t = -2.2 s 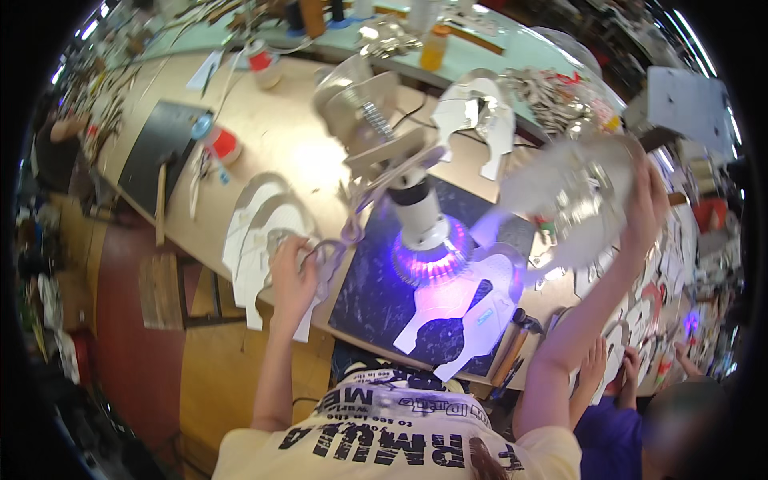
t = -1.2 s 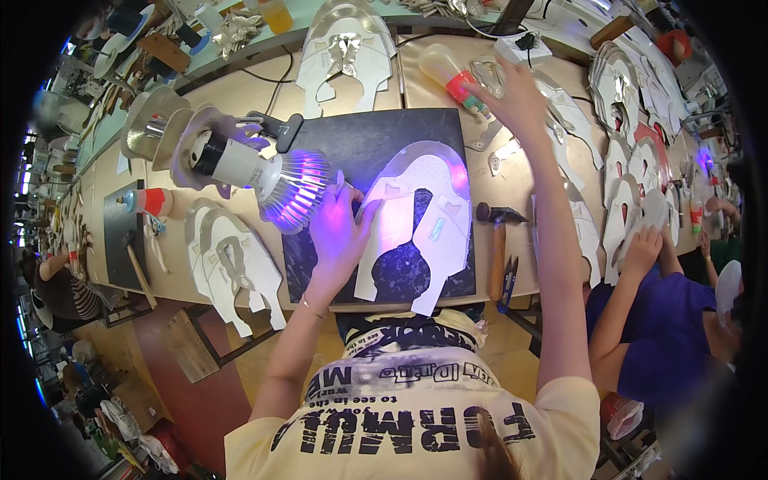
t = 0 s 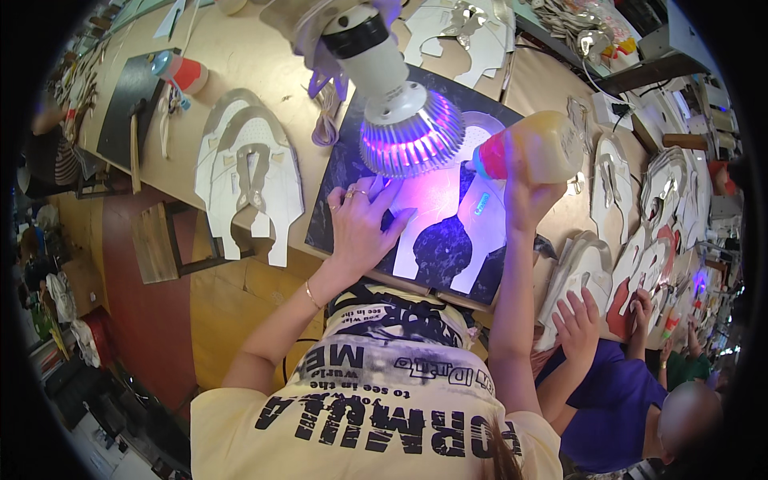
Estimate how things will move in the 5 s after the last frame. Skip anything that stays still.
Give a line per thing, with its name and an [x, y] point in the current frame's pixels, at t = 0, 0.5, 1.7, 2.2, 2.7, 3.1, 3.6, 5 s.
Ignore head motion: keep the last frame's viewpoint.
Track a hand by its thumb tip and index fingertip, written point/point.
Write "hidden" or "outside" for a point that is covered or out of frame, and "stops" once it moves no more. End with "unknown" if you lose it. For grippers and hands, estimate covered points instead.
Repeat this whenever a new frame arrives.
glue bottle with red band and green cap: [528, 149] [508, 154] [531, 159] [514, 147] [507, 165] [540, 183] [542, 168] [532, 176]
U-shaped metallic trim piece: [377, 187] [380, 188] [381, 186] [381, 186] [381, 187] [379, 186] [393, 180] hidden
right hand: [505, 143]/[524, 134] [484, 152]/[502, 137] [510, 148]/[529, 138] [482, 140]/[503, 131] [475, 167]/[495, 150] [531, 172]/[545, 163] [520, 160]/[538, 150] [496, 168]/[529, 156]

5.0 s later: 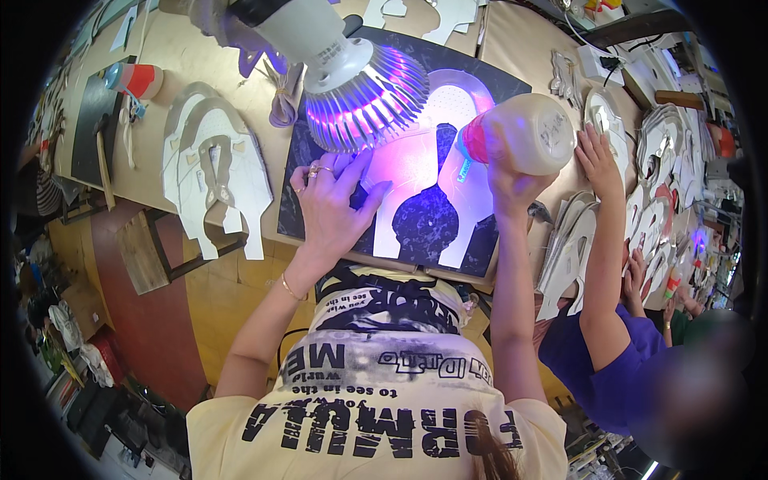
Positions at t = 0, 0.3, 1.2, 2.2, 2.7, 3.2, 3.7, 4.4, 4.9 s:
glue bottle with red band and green cap: [518, 136] [507, 153] [514, 157] [525, 131] [517, 107] [531, 108] [511, 97] [540, 97] [516, 105]
left hand: [386, 186]/[369, 150] [385, 187]/[369, 149] [385, 187]/[369, 149] [386, 188]/[371, 151] [387, 191]/[365, 180] [388, 191]/[365, 181] [381, 191]/[367, 155] [382, 190]/[364, 164] [381, 190]/[365, 153]
right hand: [477, 129]/[513, 113] [469, 155]/[499, 130] [474, 153]/[509, 135] [495, 120]/[521, 113] [491, 97]/[512, 90] [508, 90]/[530, 88] [477, 89]/[498, 81] [506, 86]/[527, 81] [476, 103]/[502, 90]

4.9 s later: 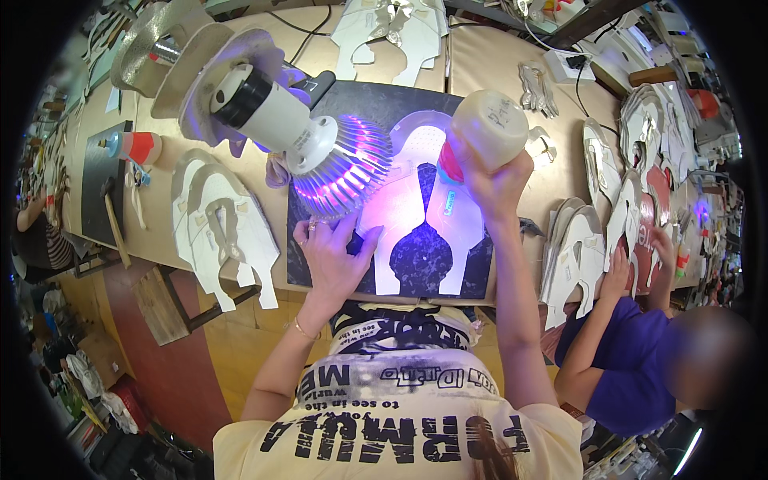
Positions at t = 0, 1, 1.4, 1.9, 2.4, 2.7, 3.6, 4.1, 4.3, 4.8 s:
glue bottle with red band and green cap: [484, 136] [492, 71] [492, 71] [492, 71] [492, 71] [492, 71] [492, 71] [492, 71] [492, 71] [574, 88]
U-shaped metallic trim piece: hidden [356, 234] [367, 218] [362, 211] [372, 217] [389, 224] [435, 216] [423, 207] [405, 253] [362, 284]
left hand: [377, 232]/[357, 200] [366, 251]/[370, 245] [373, 238]/[378, 230] [372, 232]/[374, 223] [379, 237]/[384, 228] [400, 250]/[407, 238] [420, 241]/[418, 217] [416, 223]/[418, 213] [381, 278]/[402, 267] [363, 288]/[379, 230]
right hand: [448, 140]/[471, 121] [509, 61]/[521, 67] [527, 82]/[533, 78] [530, 83]/[535, 78] [540, 84]/[544, 73] [535, 80]/[551, 75] [451, 222]/[446, 212] [449, 201]/[452, 195] [481, 106]/[518, 98] [535, 83]/[546, 80]

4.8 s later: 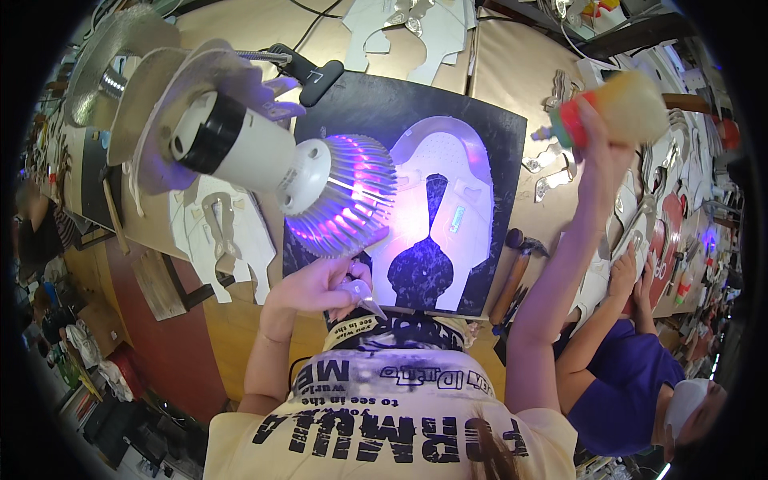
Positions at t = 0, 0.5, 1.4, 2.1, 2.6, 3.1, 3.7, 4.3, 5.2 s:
glue bottle with red band and green cap: [610, 114] [510, 144] [587, 132] [595, 125] stops
U-shaped metallic trim piece: [359, 292] [365, 285] [353, 266] [355, 269] [357, 271] [352, 266] [389, 269] [440, 273] [428, 219]
left hand: [358, 297]/[380, 236] [357, 293]/[379, 223] [359, 274]/[372, 239] [357, 267]/[369, 229] [350, 263]/[364, 225] [350, 263]/[360, 222] [366, 304]/[380, 264] [420, 268]/[418, 256] [410, 225]/[408, 215]
right hand: [568, 101]/[580, 95] [460, 160]/[480, 140] [573, 122]/[597, 139] outside unknown

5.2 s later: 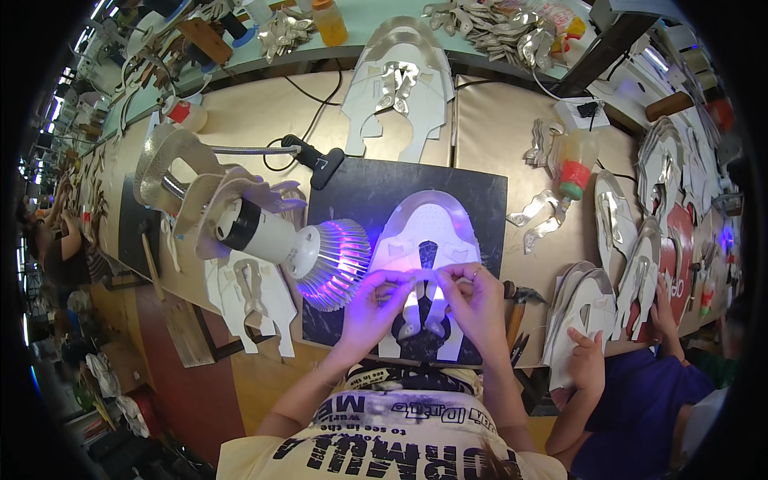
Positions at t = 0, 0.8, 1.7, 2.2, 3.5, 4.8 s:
white shoe upper with teal label: [427, 258] [427, 258] [427, 258] [425, 260] [419, 296] [417, 294]
U-shaped metallic trim piece: [426, 280] [429, 248] [431, 242] [444, 239] [422, 276] [427, 277]
left hand: [409, 286]/[408, 278] [418, 255]/[418, 249] [418, 257]/[429, 237] [430, 238]/[433, 228] [418, 293]/[409, 260] [412, 302]/[412, 282]
right hand: [441, 276]/[443, 271] [443, 245]/[448, 243] [439, 236]/[447, 241] [470, 253]/[479, 255] [449, 307]/[439, 279] [443, 304]/[436, 272]

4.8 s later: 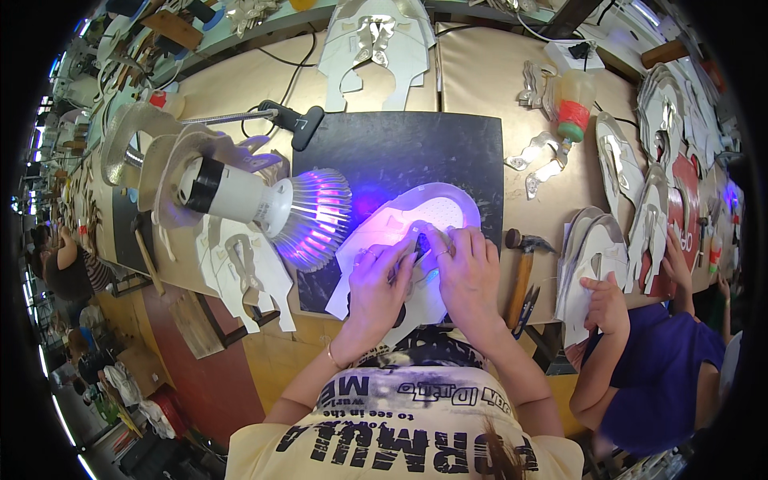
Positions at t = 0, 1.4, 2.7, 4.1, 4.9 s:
left hand: [411, 259]/[409, 238] [407, 254]/[408, 236] [408, 264]/[409, 249] [388, 290]/[390, 274] [384, 293]/[379, 278]
right hand: [445, 259]/[434, 225] [444, 253]/[423, 218] [443, 257]/[417, 234] [418, 287]/[404, 267] [418, 287]/[404, 269]

